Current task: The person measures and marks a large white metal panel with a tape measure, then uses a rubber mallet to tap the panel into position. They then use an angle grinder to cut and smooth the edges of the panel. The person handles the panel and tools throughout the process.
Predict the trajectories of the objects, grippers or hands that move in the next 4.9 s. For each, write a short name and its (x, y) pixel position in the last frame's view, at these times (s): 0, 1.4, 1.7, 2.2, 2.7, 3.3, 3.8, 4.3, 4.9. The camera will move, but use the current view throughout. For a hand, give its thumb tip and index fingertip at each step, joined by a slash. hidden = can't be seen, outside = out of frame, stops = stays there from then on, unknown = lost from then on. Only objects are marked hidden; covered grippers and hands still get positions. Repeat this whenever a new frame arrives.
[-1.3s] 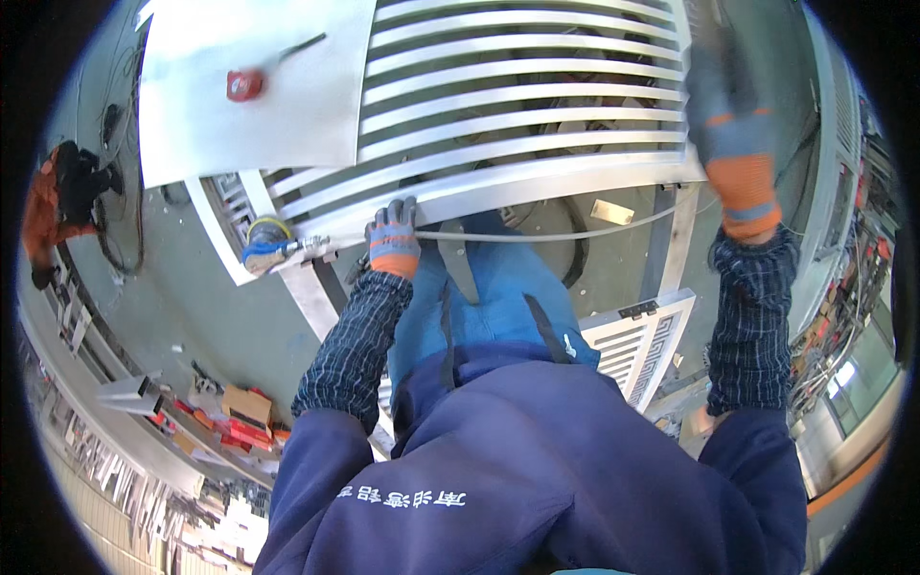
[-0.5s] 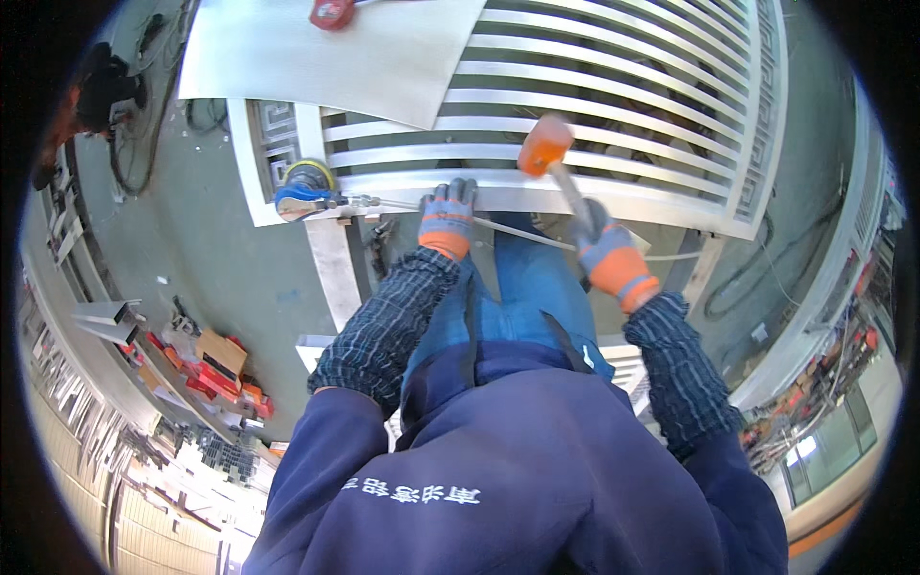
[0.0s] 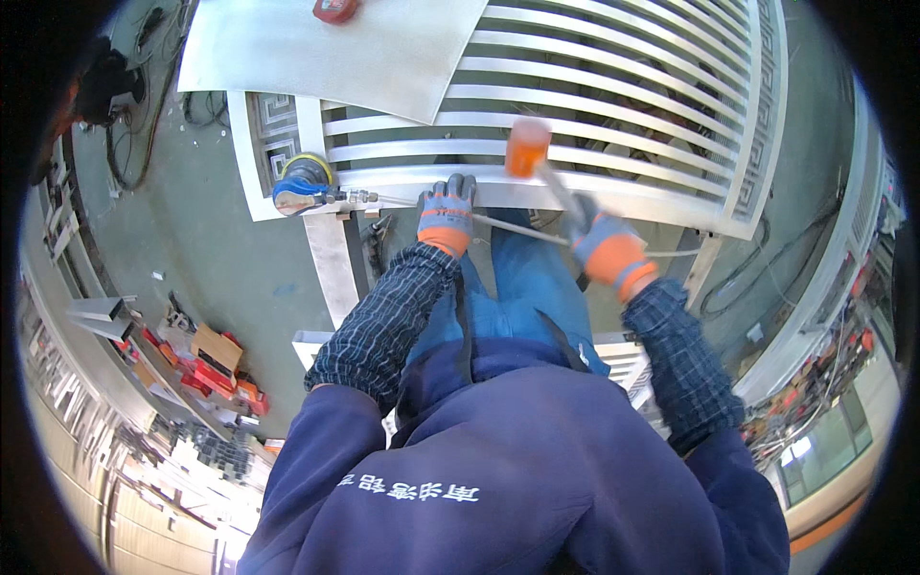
orange rubber mallet: (540, 164) (617, 188) (827, 105) (635, 127) (516, 254) (432, 368) (464, 361) (434, 352) (471, 402)
left hand: (458, 206)/(465, 173) (456, 217)/(462, 182) (458, 208)/(463, 182) (478, 203)/(477, 165) (498, 360)/(494, 366) (551, 331)/(561, 335) (576, 334)/(593, 334) (576, 334)/(587, 331) (586, 347)/(592, 348)
right hand: (566, 223)/(586, 210) (631, 218)/(648, 197) (703, 133)/(730, 83) (623, 212)/(630, 214) (574, 278)/(584, 256) (461, 358)/(444, 347) (467, 358)/(454, 345) (439, 348)/(419, 338) (486, 400)/(473, 391)

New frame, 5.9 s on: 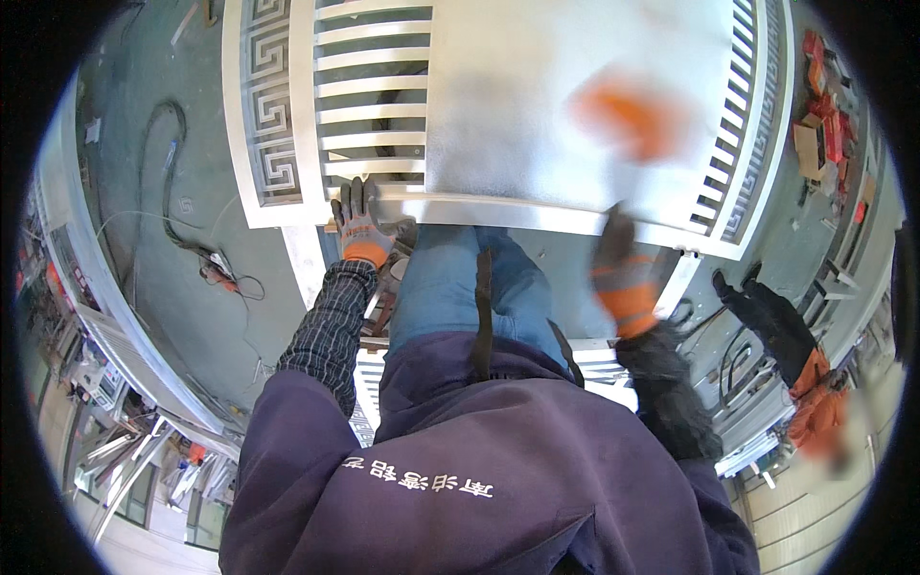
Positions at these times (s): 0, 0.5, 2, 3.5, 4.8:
orange rubber mallet: (630, 137) (548, 167) (652, 244) (512, 60) hidden
left hand: (404, 225)/(367, 178) (403, 229)/(369, 177) (394, 231)/(356, 185) (475, 121)/(483, 114) (637, 275)/(634, 268)
right hand: (595, 237)/(614, 217) (553, 259)/(566, 250) (645, 292)/(658, 296) (438, 359)/(422, 354) (481, 347)/(474, 336)

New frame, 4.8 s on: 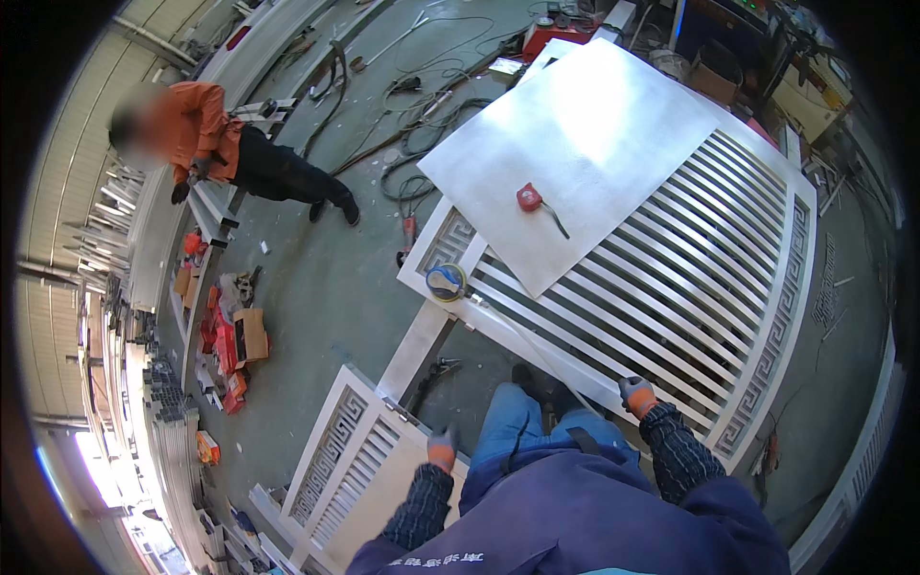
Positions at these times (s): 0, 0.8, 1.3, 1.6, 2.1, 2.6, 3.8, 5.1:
red tape measure: (529, 198) (533, 202) (580, 407) (570, 464) (535, 531) (583, 447) (633, 360) (577, 416)
left hand: (447, 427)/(448, 425) (548, 213)/(538, 211) (572, 421)/(582, 415) (553, 463)/(572, 458) (640, 323)/(638, 326) (592, 278)/(588, 280) (490, 383)/(500, 368) (475, 382)/(481, 374)
right hand: (614, 378)/(613, 387) (576, 458)/(579, 460) (571, 411)/(598, 401) (567, 459)/(598, 452) (530, 528)/(537, 522) (580, 438)/(577, 441) (622, 354)/(621, 361) (578, 410)/(565, 413)

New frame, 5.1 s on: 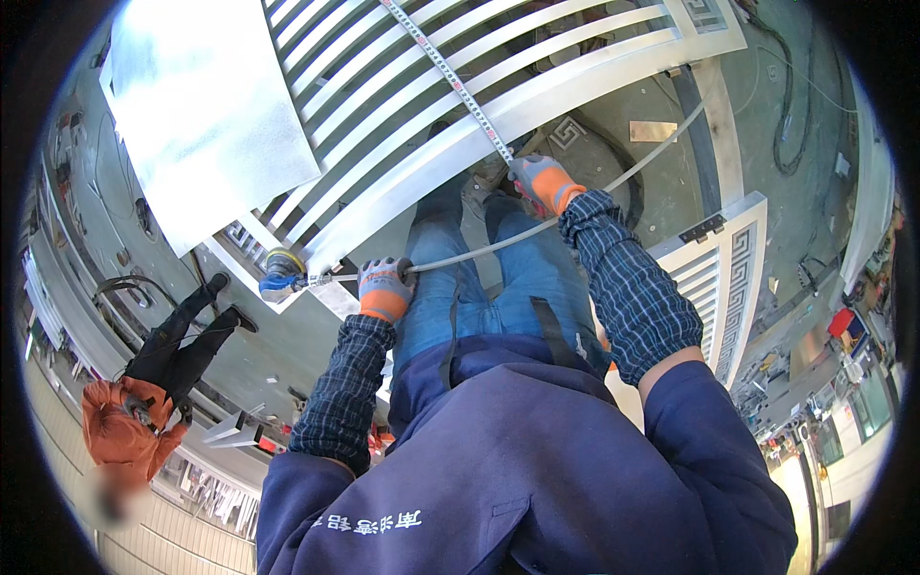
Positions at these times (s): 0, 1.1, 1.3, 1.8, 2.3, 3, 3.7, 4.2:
red tape measure: (520, 172) (520, 171) (520, 169) (517, 164) (633, 116) (701, 114) (688, 87) (688, 87)
left hand: (412, 281)/(407, 267) (411, 279)/(405, 269) (411, 278)/(405, 267) (409, 263)/(398, 242) (421, 240)/(415, 224) (486, 242)/(479, 226) (480, 259)/(476, 244) (484, 258)/(479, 243)
right hand: (517, 163)/(513, 178) (514, 161)/(517, 181) (515, 162)/(514, 181) (507, 157)/(512, 164) (627, 103)/(625, 112) (690, 103)/(688, 104) (686, 77)/(685, 88) (688, 79)/(685, 88)

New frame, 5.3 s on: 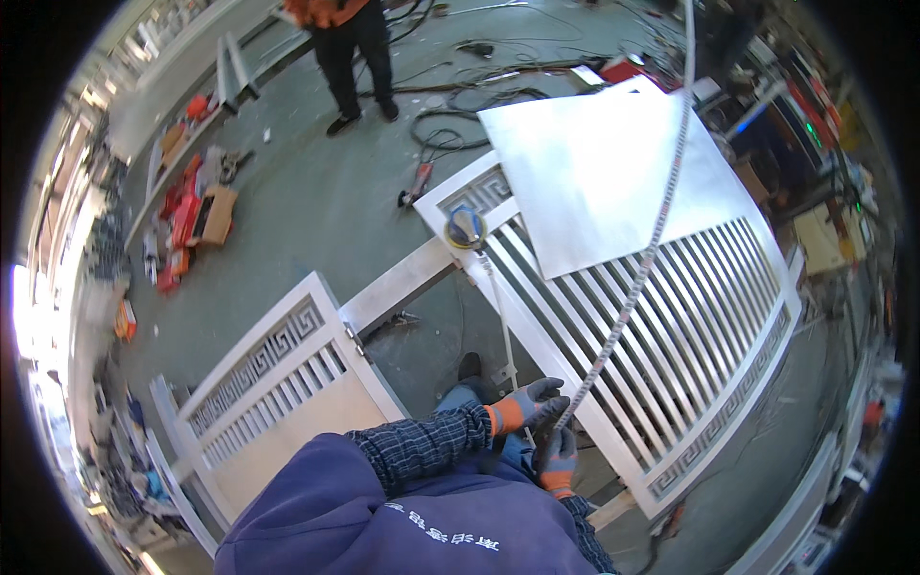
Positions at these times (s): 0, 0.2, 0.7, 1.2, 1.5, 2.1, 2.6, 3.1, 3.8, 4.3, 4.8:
red tape measure: (551, 446) (525, 424) (463, 386) (430, 393) (471, 395) (471, 401) (472, 395) (470, 403) (481, 412) stops
left hand: (563, 403)/(560, 387) (530, 360)/(532, 347) (361, 384)/(367, 379) (340, 470)/(345, 465) (366, 460)/(371, 456) (368, 463)/(372, 459) (378, 463)/(386, 459) (391, 458)/(398, 458) (398, 465)/(405, 465) stops
right hand: (555, 431)/(551, 431) (530, 414)/(531, 413) (487, 375)/(494, 373) (447, 382)/(454, 376) (481, 385)/(491, 379) (484, 389)/(493, 382) (485, 387)/(495, 378) (485, 397)/(494, 382) (497, 406)/(505, 397) stops

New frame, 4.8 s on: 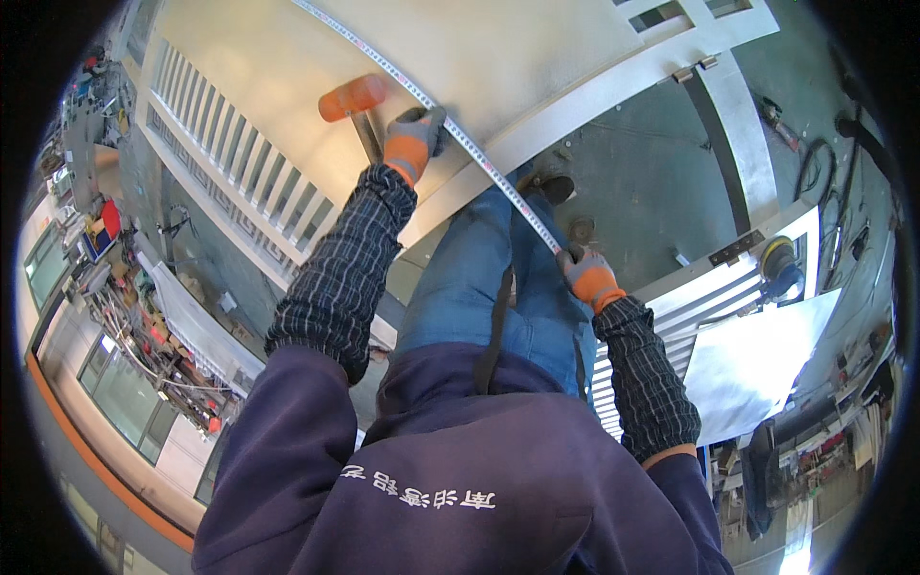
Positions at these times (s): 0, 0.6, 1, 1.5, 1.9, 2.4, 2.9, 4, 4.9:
red tape measure: (568, 259) (543, 158) (568, 159) (544, 173) (431, 199) (309, 214) (292, 247) stops
large metal sheet: (388, 43) (388, 43) (388, 43) (388, 43) (388, 43) (388, 43) (388, 43) (315, 3) (345, 8)
left hand: (442, 111)/(442, 122) (403, 88)/(409, 82) (446, 123)/(453, 114) (523, 179)/(540, 169) (438, 168)/(447, 180) (329, 210)/(311, 219) (338, 208)/(312, 221) (367, 192)/(361, 203) (356, 199)/(348, 209)
right hand: (559, 254)/(565, 251) (533, 161)/(542, 152) (558, 162)/(564, 152) (543, 166)/(545, 151) (543, 168)/(549, 136) (654, 201)/(653, 205) (592, 81)/(602, 79) (610, 0)/(636, 18) (651, 18)/(630, 0)

